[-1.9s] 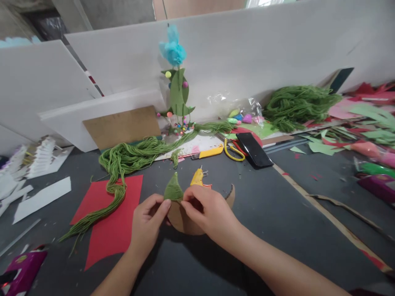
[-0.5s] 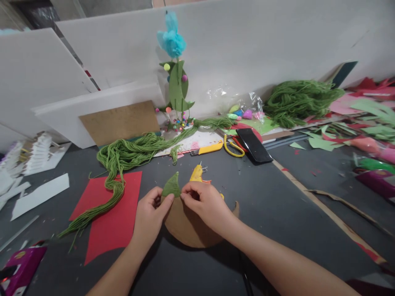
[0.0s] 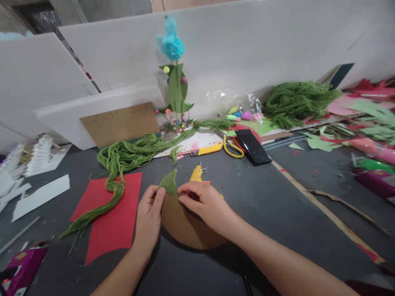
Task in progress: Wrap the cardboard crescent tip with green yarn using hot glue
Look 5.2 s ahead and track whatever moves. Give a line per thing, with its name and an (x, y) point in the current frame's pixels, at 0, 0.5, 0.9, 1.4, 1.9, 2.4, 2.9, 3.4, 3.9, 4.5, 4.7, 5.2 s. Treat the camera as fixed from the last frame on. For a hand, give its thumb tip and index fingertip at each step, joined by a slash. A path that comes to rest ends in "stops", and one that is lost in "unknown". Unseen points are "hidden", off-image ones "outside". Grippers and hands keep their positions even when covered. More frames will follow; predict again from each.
cardboard crescent with green tip: (190, 232) (189, 254) (177, 261) (167, 253) (180, 249) (181, 250) (178, 247) (171, 246) (165, 232) (160, 225) (157, 223) (154, 218)
yellow hot glue gun: (197, 175) (197, 175) (197, 175) (197, 175) (197, 175) (197, 175) (197, 175) (197, 175) (197, 175) (194, 182) (202, 171) (188, 190)
loose green yarn strand: (178, 195) (179, 202) (179, 206) (178, 201) (180, 200) (180, 201) (177, 199) (177, 197) (180, 189) hidden hidden hidden
left hand: (166, 188)/(166, 197) (165, 190)/(164, 199) (171, 189)/(174, 198) (174, 198)/(180, 194) (180, 207)/(184, 196) (179, 205)/(178, 209) (174, 203)/(171, 211) (175, 199)/(173, 209) (167, 193)/(164, 203) (159, 189)/(156, 200) (156, 188)/(154, 197) (153, 186)/(152, 194)
right hand: (182, 196)/(178, 198) (184, 201)/(183, 204) (177, 203)/(179, 205) (181, 199)/(180, 204) (184, 196)/(182, 199) (183, 199)/(183, 206) (182, 198)/(178, 200) (184, 196)/(179, 198) (188, 190)/(184, 190) (204, 191)/(199, 183) (200, 178)/(197, 171) (179, 199)/(178, 203)

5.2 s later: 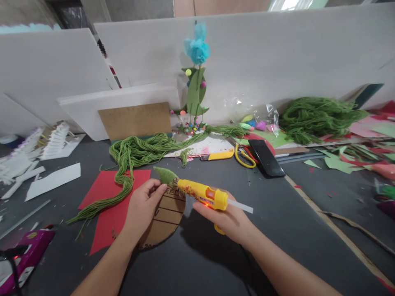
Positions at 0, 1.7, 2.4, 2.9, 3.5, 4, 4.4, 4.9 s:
cardboard crescent with green tip: (165, 218) (164, 219) (164, 219) (168, 223) (175, 234) (178, 236) stops
yellow hot glue gun: (205, 195) hidden (200, 201) (209, 184) (214, 178) stops
left hand: (166, 185)/(164, 193) (165, 184)/(163, 192) (165, 184)/(163, 192) (168, 186)/(165, 195) (179, 195)/(176, 204) (182, 197)/(179, 206) stops

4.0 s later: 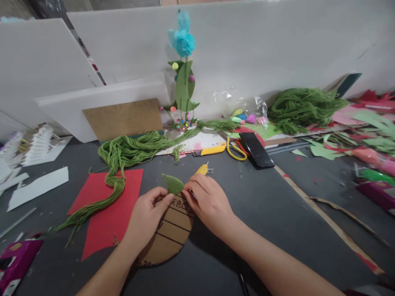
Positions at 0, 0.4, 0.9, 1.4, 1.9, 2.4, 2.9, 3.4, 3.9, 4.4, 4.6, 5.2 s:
cardboard crescent with green tip: (170, 234) (170, 235) (171, 236) (172, 237) (170, 239) (166, 242) (165, 239) (166, 240) (165, 234) (166, 233) (166, 232) (169, 235)
loose green yarn strand: (182, 192) (182, 193) (183, 192) (186, 192) (185, 196) (183, 200) (181, 201) (180, 202) (182, 199) (184, 199) (185, 197) (188, 193)
left hand: (173, 194)/(170, 203) (174, 195)/(171, 203) (175, 195)/(170, 205) (175, 197)/(169, 206) (174, 198)/(167, 208) (172, 200)/(162, 210) (173, 200)/(160, 209) (174, 201)/(162, 209) (174, 198)/(165, 206) (168, 194)/(171, 204) (171, 193)/(172, 200) (174, 194)/(175, 201)
right hand: (185, 188)/(185, 194) (185, 188)/(185, 193) (187, 188)/(186, 195) (188, 189)/(188, 195) (189, 194)/(190, 200) (187, 198)/(189, 204) (186, 199)/(188, 207) (184, 200)/(187, 206) (185, 195)/(187, 204) (187, 197)/(190, 203) (187, 195)/(191, 201) (189, 191)/(193, 197)

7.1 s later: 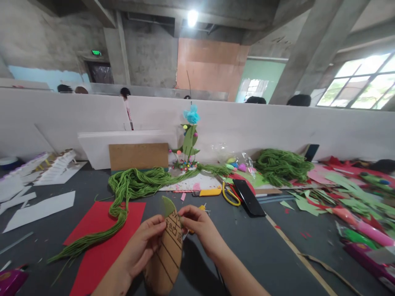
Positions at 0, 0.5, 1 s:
cardboard crescent with green tip: (167, 255) (155, 247) (153, 242)
left hand: (168, 223)/(167, 223) (159, 223)/(160, 216) (154, 217)/(158, 212)
right hand: (179, 218)/(179, 217) (194, 216)/(191, 211) (210, 197)/(209, 203)

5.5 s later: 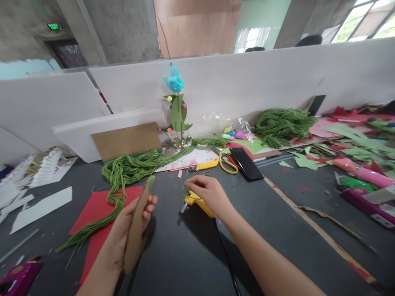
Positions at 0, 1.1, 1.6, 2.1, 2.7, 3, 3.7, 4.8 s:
cardboard crescent with green tip: (136, 230) (163, 232) (149, 222) (145, 217) (146, 215) (161, 222) (157, 222) (157, 221)
yellow hot glue gun: (197, 201) (197, 201) (197, 201) (193, 191) (204, 196) (206, 184) (192, 200) (192, 201)
left hand: (148, 201)/(148, 197) (167, 206)/(169, 212) (150, 196)/(150, 201) (143, 194)/(144, 198) (143, 195)/(144, 199) (158, 205)/(158, 211) (157, 205)/(150, 217) (157, 206)/(151, 218)
right hand: (187, 185)/(183, 187) (179, 200)/(175, 203) (195, 189)/(196, 189) (201, 199)/(199, 191) (207, 210)/(202, 211) (199, 194)/(196, 199) (184, 206)/(186, 217) (186, 206)/(186, 215)

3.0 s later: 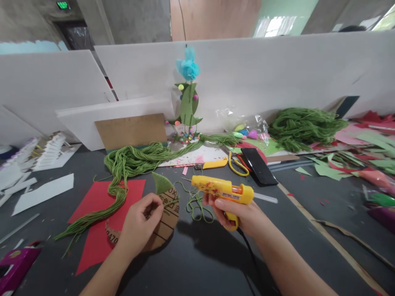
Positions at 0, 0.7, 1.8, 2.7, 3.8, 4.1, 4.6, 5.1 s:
cardboard crescent with green tip: (164, 225) (159, 224) (160, 224) (161, 223) (161, 223) (161, 223) (161, 223) (149, 218)
yellow hot glue gun: (223, 192) (205, 209) (204, 209) (205, 209) (205, 210) (205, 210) (205, 210) (204, 198)
left hand: (162, 205)/(161, 211) (160, 205)/(152, 218) (160, 206)/(153, 219) (160, 206)/(153, 218) (160, 207)/(153, 219) (160, 207)/(153, 219) (160, 206)/(153, 219) (150, 196)/(144, 207)
right hand: (211, 201)/(207, 204) (193, 213)/(194, 224) (195, 212)/(193, 222) (195, 212)/(192, 221) (196, 213)/(192, 221) (195, 213)/(193, 223) (195, 214)/(198, 228) (198, 212)/(200, 208)

